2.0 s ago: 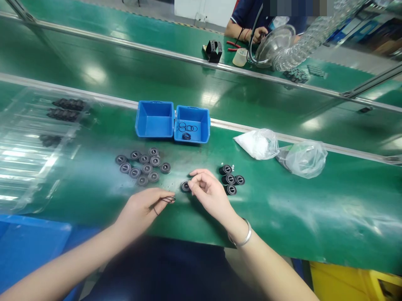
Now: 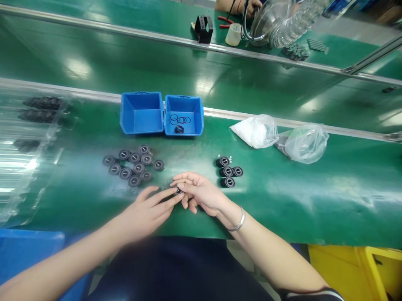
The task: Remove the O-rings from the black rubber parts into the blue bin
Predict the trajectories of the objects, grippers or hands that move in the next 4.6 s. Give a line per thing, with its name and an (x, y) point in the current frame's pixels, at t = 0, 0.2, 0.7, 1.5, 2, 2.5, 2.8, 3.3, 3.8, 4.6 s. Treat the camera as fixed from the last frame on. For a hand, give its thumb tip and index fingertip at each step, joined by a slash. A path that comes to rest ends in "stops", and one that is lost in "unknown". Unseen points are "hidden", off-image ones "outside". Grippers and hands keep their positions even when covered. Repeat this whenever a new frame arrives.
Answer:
black round rubber part: (179, 190) (179, 187) (181, 190) (179, 188) (179, 189) (176, 185) (161, 170) (164, 176) stops
left hand: (167, 211)/(175, 211) (167, 212)/(178, 211) (168, 213)/(177, 211) (167, 213)/(172, 212) (165, 213)/(174, 209) (165, 212)/(172, 208) (155, 195)/(162, 193) (146, 183)/(156, 182) (150, 187)/(157, 185) (160, 206)/(164, 205)
right hand: (178, 184)/(175, 180) (177, 179)/(174, 178) (177, 179)/(175, 179) (180, 180)/(176, 179) (179, 182)/(177, 180) (177, 181)/(175, 178) (193, 184)/(187, 177) (160, 162)/(157, 154) (163, 156)/(156, 154) (180, 160)/(177, 147)

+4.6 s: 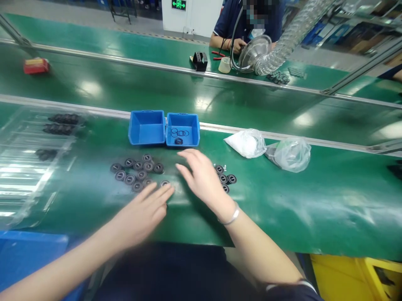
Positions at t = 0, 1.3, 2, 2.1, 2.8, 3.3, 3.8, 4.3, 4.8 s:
black round rubber part: (165, 185) (152, 176) stops
black round rubber part: (219, 170) (170, 195) (172, 193) stops
left hand: (159, 210)/(163, 210) (158, 201)/(166, 197) (157, 218)/(170, 212) (157, 217)/(169, 211) (158, 216)/(171, 211) (160, 217)/(171, 214) (157, 216)/(173, 209) (163, 219)/(172, 213) (162, 217)/(172, 213)
right hand: (179, 167)/(176, 157) (174, 191)/(177, 195) (172, 190)/(176, 194) (172, 190)/(175, 193) (170, 187)/(169, 188) (175, 191)/(168, 187) (173, 185)/(170, 184) (174, 187)/(170, 187) (173, 188)/(170, 187)

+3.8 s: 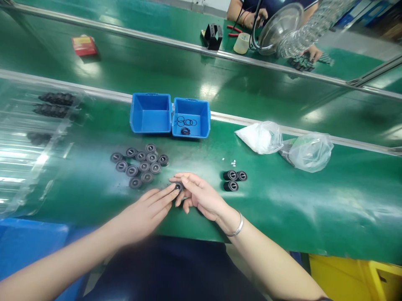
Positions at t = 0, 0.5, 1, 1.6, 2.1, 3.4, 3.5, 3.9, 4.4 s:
black round rubber part: (178, 186) (178, 186) (178, 187) (177, 190) (177, 190) (168, 172) stops
black round rubber part: (231, 186) (231, 186) (231, 186) (231, 186) (231, 186) (215, 185) (204, 182) hidden hidden
left hand: (161, 211)/(178, 204) (167, 214)/(176, 207) (167, 212)/(176, 207) (165, 214)/(170, 214) (163, 216)/(171, 213) (150, 178)/(160, 176) stops
right hand: (180, 179)/(175, 178) (181, 182)/(176, 181) (179, 183)/(176, 181) (177, 181)/(178, 180) (179, 180)/(177, 180) (216, 195)/(213, 185) (204, 189)/(199, 180) (169, 157)/(161, 152) (163, 157)/(161, 152)

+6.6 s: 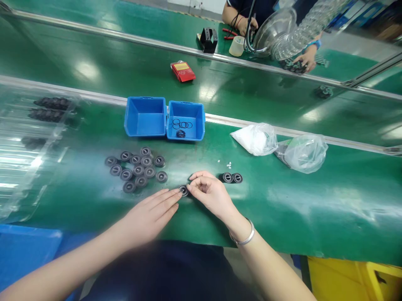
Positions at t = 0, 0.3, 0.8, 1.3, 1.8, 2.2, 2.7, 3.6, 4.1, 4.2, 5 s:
black round rubber part: (184, 191) (184, 190) (183, 190) (184, 188) (182, 191) (183, 193) (182, 191) (180, 192) (179, 194) (178, 194) (158, 185)
black round rubber part: (227, 177) (227, 177) (227, 177) (227, 177) (227, 177) (227, 177) (227, 177) (227, 177) (227, 177) (227, 177) (206, 183)
left hand: (169, 212)/(181, 208) (169, 211)/(181, 207) (169, 211)/(183, 206) (169, 212)/(180, 208) (169, 215)/(175, 213) (167, 216)/(174, 215) (166, 214)/(175, 212) (164, 217)/(175, 214) (166, 220)/(172, 217) (165, 220)/(172, 216) (164, 207)/(172, 205)
right hand: (188, 187)/(190, 191) (188, 186)/(191, 192) (178, 185)/(181, 185) (190, 185)/(182, 180) (182, 185)/(178, 184) (181, 184)/(180, 181) (182, 185)/(181, 183) (181, 185)/(179, 184) (179, 189)/(179, 185) (180, 187)/(179, 182) (206, 192)/(201, 182)

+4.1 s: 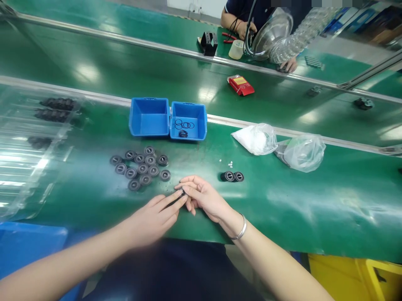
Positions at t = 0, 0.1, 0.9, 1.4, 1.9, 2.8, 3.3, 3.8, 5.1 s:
black round rubber part: (183, 192) (181, 193) (162, 183) stops
black round rubber part: (229, 176) (229, 176) (208, 182) (192, 183) (193, 183) hidden hidden hidden (191, 193)
left hand: (170, 218)/(176, 216) (169, 218)/(176, 215) (168, 205)/(176, 203) (174, 197)/(183, 195) (180, 203)/(189, 199) (181, 206)/(200, 206) unknown
right hand: (182, 187)/(182, 184) (183, 185)/(182, 181) (208, 190)/(204, 181) (193, 192)/(194, 198) (196, 182)/(198, 188) (191, 181)/(192, 183) (198, 189)/(188, 188) (196, 192)/(187, 190) (194, 189)/(187, 190)

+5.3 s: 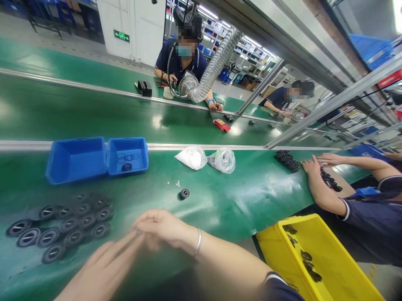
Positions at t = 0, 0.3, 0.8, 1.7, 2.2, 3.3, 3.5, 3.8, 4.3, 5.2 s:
black round rubber part: (140, 227) (140, 228) (137, 229) (118, 212) stops
black round rubber part: (184, 194) (184, 194) (184, 194) (183, 194) (138, 220) (139, 217) (137, 219) (139, 220) (141, 219) (142, 220)
left hand: (118, 266)/(143, 251) (120, 262)/(145, 243) (124, 262)/(137, 253) (111, 258)/(127, 254) (128, 243)/(137, 233) (126, 250)/(136, 238) (129, 254)/(139, 239) (130, 254)/(141, 239) (131, 253)/(139, 240) (134, 261)/(142, 242)
right hand: (137, 226)/(134, 228) (137, 222)/(136, 226) (136, 222)/(136, 222) (184, 196)/(184, 190) (139, 245)/(139, 232) (135, 213)/(138, 210) (131, 217)/(135, 214) (132, 216)/(135, 215) (134, 214)/(133, 217) (141, 211)/(133, 212)

